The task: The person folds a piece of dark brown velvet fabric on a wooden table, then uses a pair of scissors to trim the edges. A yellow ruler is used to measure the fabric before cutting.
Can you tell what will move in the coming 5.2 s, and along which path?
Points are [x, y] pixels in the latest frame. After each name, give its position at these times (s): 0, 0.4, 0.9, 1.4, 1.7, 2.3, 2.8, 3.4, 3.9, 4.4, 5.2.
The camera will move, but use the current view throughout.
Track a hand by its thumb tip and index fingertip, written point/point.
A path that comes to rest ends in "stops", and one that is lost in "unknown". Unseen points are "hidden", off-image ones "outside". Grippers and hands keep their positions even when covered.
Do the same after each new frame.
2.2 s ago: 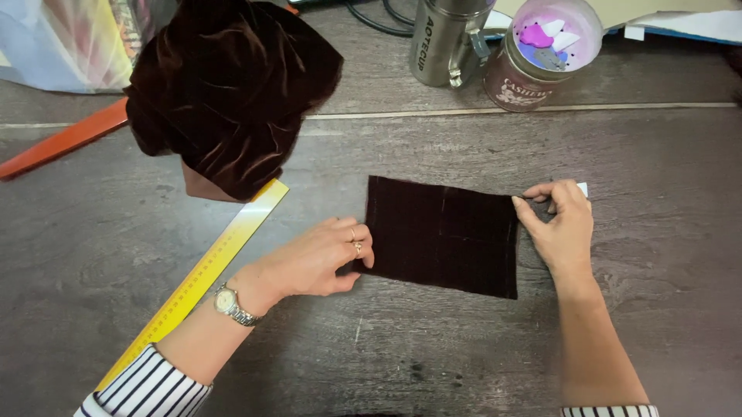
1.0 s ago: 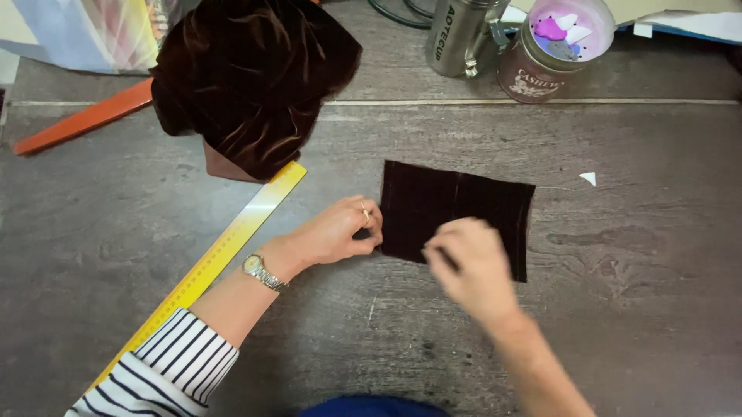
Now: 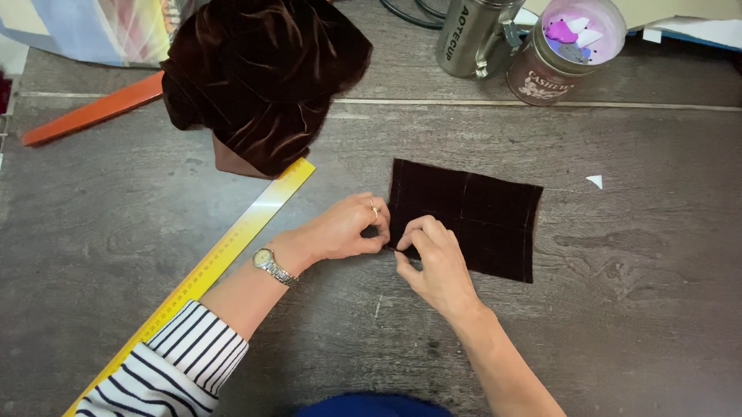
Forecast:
left hand: [385, 244]/[378, 244] [387, 254]/[380, 244] [403, 234]/[400, 230] [476, 265]/[494, 221] [481, 270]/[495, 223] [463, 262]/[469, 210] [446, 249]/[449, 198] [432, 218]/[429, 170] [383, 173]/[379, 132] [373, 172]/[377, 140] [375, 172]/[377, 143]
right hand: [402, 254]/[402, 251] [396, 257]/[402, 251] [546, 258]/[539, 254] [559, 280]/[546, 265] [552, 269]/[546, 242] [537, 264]/[531, 239] [545, 262]/[539, 236] [536, 221]/[533, 195] [604, 216]/[585, 199] [588, 212]/[567, 217] [587, 211]/[567, 217]

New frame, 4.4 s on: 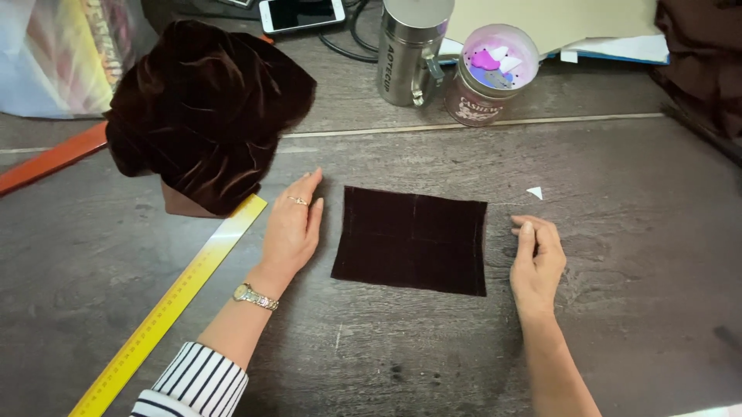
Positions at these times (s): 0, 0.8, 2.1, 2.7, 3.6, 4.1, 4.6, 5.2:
green-handled tailor's scissors: [713, 141] [713, 141] [713, 141] [713, 141] [713, 141] outside [705, 231] [631, 304]
left hand: [321, 202]/[321, 172] [323, 203]/[322, 174] [322, 204]/[323, 178] [325, 198]/[326, 175] [323, 181]/[328, 161] [322, 181]/[325, 162] [323, 186]/[319, 165] [431, 243]/[435, 208]
right hand: [526, 224]/[509, 230] [525, 223]/[509, 230] [552, 223]/[574, 193] [651, 208]/[679, 192] outside outside [686, 273]/[728, 248] [610, 322]/[627, 322]

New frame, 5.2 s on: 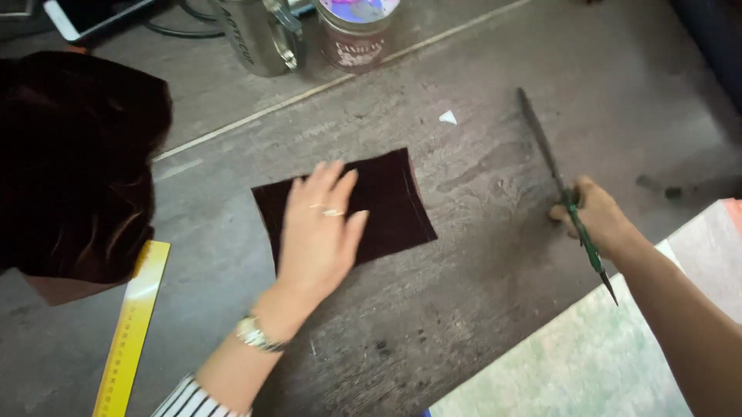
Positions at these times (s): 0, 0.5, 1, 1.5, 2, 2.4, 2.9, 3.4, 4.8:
green-handled tailor's scissors: [565, 195] [524, 269] [524, 337] [504, 334] [479, 313] [479, 322] [475, 320] [473, 320] [475, 327]
left hand: [363, 212]/[352, 174] [412, 218]/[401, 172] [415, 214]/[405, 168] stops
right hand: [552, 211]/[566, 205] [512, 263]/[511, 295] [539, 331]/[502, 359] [514, 335]/[491, 368] [476, 312]/[463, 339] [471, 323]/[462, 330] [471, 325]/[458, 348] [466, 326]/[479, 314] [466, 332]/[453, 334]

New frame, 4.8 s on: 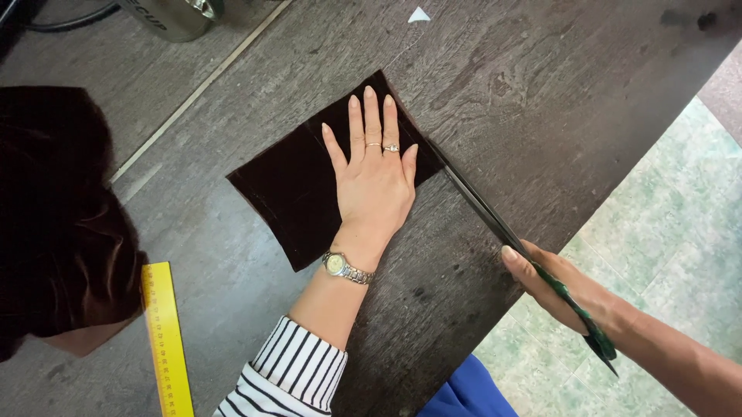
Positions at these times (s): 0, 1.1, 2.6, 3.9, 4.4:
green-handled tailor's scissors: [514, 246] [502, 238] [483, 224] [483, 227] [468, 216]
right hand: [504, 254]/[490, 258] [493, 246]/[496, 235] [461, 220]/[472, 233] [470, 226]/[480, 275] [460, 215]/[463, 234]

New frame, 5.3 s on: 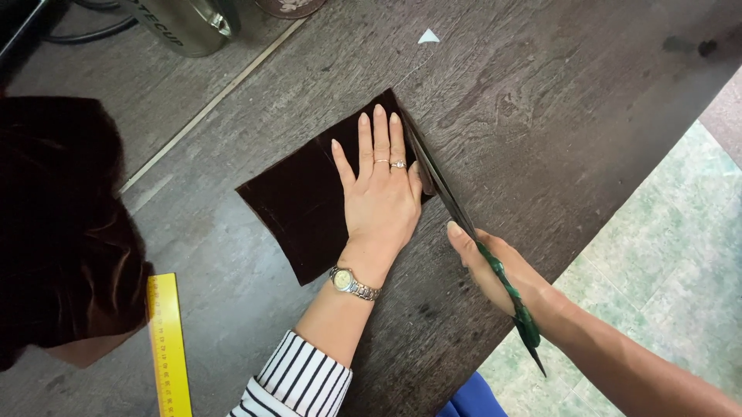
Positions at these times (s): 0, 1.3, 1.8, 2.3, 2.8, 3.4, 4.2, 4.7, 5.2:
green-handled tailor's scissors: [467, 229] [462, 227] [458, 221] [454, 213] [455, 210] [456, 210] [580, 166] [568, 124] [492, 108]
left hand: [417, 165]/[397, 118] [417, 166]/[397, 119] [416, 167]/[397, 118] [416, 166]/[398, 118] [417, 165]/[399, 116] [418, 165]/[400, 116] [441, 169]/[397, 116] [450, 168]/[393, 110] [327, 295]/[291, 273]
right hand: [463, 234]/[455, 259] [448, 224]/[447, 268] [441, 213]/[444, 260] [437, 207]/[443, 254] [439, 209]/[449, 251] [442, 207]/[446, 251] [563, 158]/[590, 200] [561, 131]/[573, 168] [487, 118]/[509, 147]

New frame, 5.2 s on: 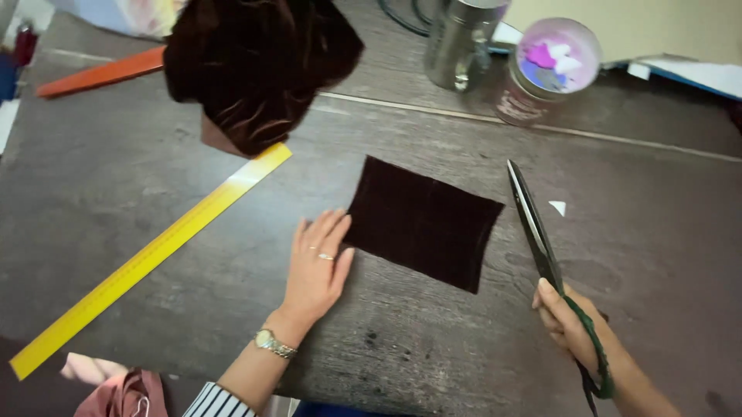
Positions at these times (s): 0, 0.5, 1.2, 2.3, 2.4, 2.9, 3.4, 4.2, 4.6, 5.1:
green-handled tailor's scissors: [552, 278] [466, 248] [331, 269] [306, 301] [307, 299] [308, 301] [310, 288] stops
left hand: [351, 250]/[350, 218] [309, 200]/[319, 193] [340, 190]/[338, 190] [338, 189]/[332, 186] [340, 191]/[333, 187] [345, 193]/[334, 186] [347, 192]/[334, 188] [342, 191]/[335, 188] [334, 191]/[340, 194] [339, 197]/[340, 201]
right hand: [542, 279]/[535, 311] [456, 249]/[445, 277] [330, 265]/[303, 294] [304, 304]/[274, 322] [305, 301]/[274, 322] [304, 302]/[273, 322] [304, 288]/[280, 310] [306, 290]/[286, 318] stops

